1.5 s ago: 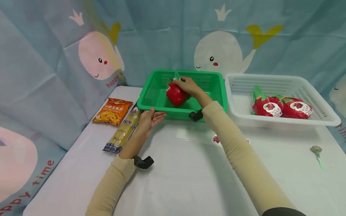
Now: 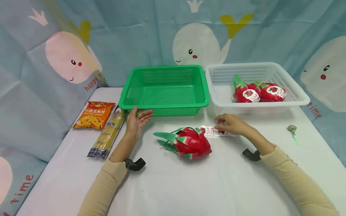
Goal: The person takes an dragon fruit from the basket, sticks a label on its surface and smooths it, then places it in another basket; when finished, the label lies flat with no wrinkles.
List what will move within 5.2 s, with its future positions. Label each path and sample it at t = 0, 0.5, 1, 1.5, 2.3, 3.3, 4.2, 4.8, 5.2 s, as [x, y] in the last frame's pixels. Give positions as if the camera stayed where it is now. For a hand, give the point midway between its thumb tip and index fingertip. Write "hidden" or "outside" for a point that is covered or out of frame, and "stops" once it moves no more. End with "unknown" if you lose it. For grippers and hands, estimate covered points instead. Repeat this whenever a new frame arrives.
red dragon fruit with green leaves: [191, 143] [191, 143] [191, 143] [191, 143] [191, 143] [191, 143] [193, 143] [192, 141] [189, 135]
white fruit label sticker: [207, 131] [208, 131] [206, 121] [207, 122] [213, 114] [205, 128] [204, 145] [200, 142] [193, 131]
label backing strip: [199, 128] [198, 127] [196, 121] [196, 122] [197, 120] hidden [207, 124] stops
left hand: [136, 106] [145, 111] [193, 115] [195, 115] [193, 110] [193, 125] [194, 144] [193, 147] [190, 143]
right hand: [213, 125] [216, 133] [216, 122] [202, 118] [210, 106] [211, 127] [205, 140] [206, 144] [195, 135]

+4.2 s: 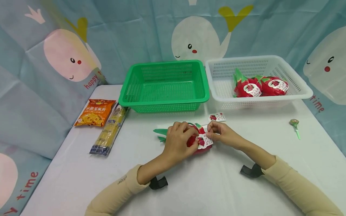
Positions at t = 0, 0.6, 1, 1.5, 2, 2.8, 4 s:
red dragon fruit with green leaves: [193, 139] [192, 138] [189, 131] [189, 132] [188, 132] [186, 141] [213, 107]
white fruit label sticker: [204, 141] [200, 138] [193, 127] [194, 128] [192, 126] hidden [231, 110]
left hand: [194, 141] [193, 143] [190, 140] [187, 136] [189, 138] [158, 105] [155, 105]
right hand: [205, 136] [206, 140] [195, 131] [197, 132] [192, 132] [178, 137] [208, 95]

